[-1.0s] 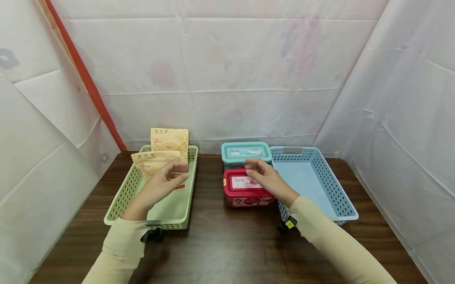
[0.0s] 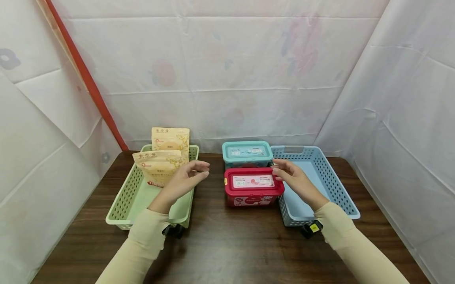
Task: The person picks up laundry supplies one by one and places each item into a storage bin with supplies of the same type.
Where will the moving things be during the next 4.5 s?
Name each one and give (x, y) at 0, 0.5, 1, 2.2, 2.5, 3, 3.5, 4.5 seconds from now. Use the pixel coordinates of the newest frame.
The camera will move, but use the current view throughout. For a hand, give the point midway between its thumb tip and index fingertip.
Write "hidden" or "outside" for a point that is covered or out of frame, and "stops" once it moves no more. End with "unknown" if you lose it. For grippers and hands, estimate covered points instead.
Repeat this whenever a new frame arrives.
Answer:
left hand: (203, 171) (213, 171) (217, 172) (223, 176) stops
right hand: (267, 165) (275, 167) (277, 170) (272, 175) stops

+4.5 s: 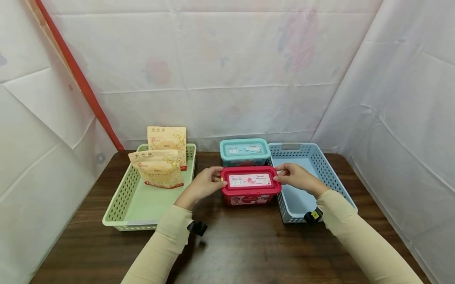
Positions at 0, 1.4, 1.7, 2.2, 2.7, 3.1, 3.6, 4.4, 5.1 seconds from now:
red laundry pod box: (250, 185) (237, 189) (238, 189) (237, 189) (236, 189) (236, 189) (236, 189) (236, 189) (237, 182)
left hand: (218, 176) (204, 179) (204, 179) (204, 179) (202, 182) (201, 184) (202, 184) (203, 183) (204, 176)
right hand: (268, 173) (256, 179) (256, 179) (255, 179) (254, 179) (254, 179) (254, 180) (254, 180) (258, 173)

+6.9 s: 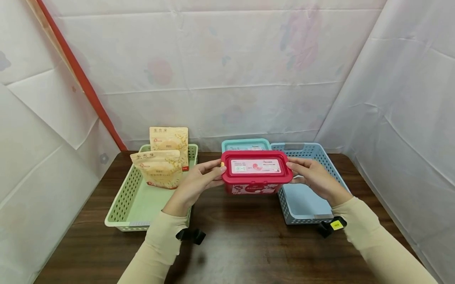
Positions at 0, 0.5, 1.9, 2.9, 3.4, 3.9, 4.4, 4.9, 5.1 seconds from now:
red laundry pod box: (256, 172) (272, 167) (307, 158) (310, 150) (308, 155) (305, 158) (304, 159) stops
left hand: (218, 164) (234, 160) (271, 148) (276, 142) (277, 147) (274, 153) stops
right hand: (280, 162) (298, 156) (335, 152) (335, 145) (330, 148) unknown

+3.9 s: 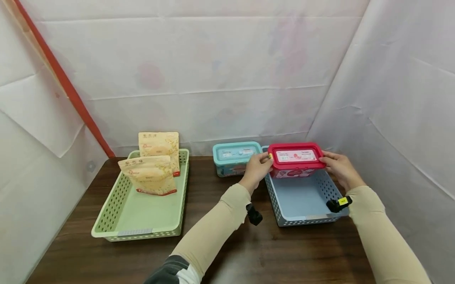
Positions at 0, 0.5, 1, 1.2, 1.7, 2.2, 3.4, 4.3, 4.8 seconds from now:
left hand: (266, 155) (265, 157) (264, 157) (264, 157) (265, 158) (264, 159) (267, 160) (258, 151) (240, 145)

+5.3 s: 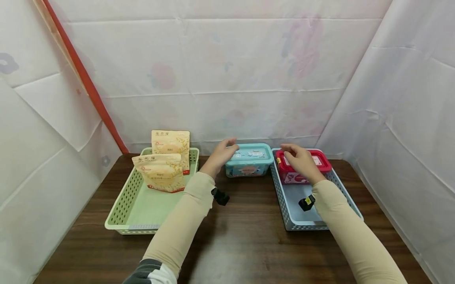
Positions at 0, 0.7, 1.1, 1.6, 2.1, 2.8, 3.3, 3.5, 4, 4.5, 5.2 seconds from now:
teal laundry pod box: (248, 159) (248, 159) (248, 159) (247, 160) (246, 160) (243, 166) (240, 173) (238, 175) (236, 179) (234, 182) (234, 183)
left hand: (233, 142) (224, 143) (222, 145) (218, 150) (218, 150) (214, 155) (210, 163) (208, 165) (206, 169) (204, 172) (204, 173)
right hand: (278, 149) (266, 147) (263, 146) (266, 151) (267, 151) (265, 157) (257, 160) (256, 164) (254, 169) (253, 173) (252, 174)

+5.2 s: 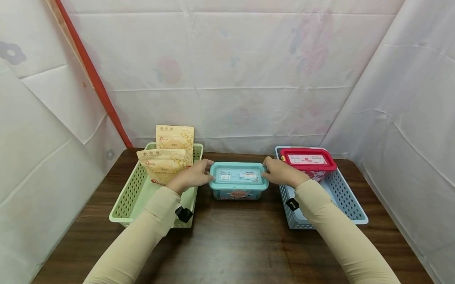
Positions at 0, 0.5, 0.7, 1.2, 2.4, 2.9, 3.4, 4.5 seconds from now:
teal laundry pod box: (239, 181) (238, 180) (238, 181) (238, 181) (241, 181) (242, 175) (245, 166) (258, 164)
left hand: (208, 169) (208, 170) (208, 171) (207, 172) (210, 171) (208, 165) (210, 158) (220, 155)
right hand: (257, 172) (257, 171) (257, 172) (256, 174) (257, 174) (262, 167) (266, 160) (279, 156)

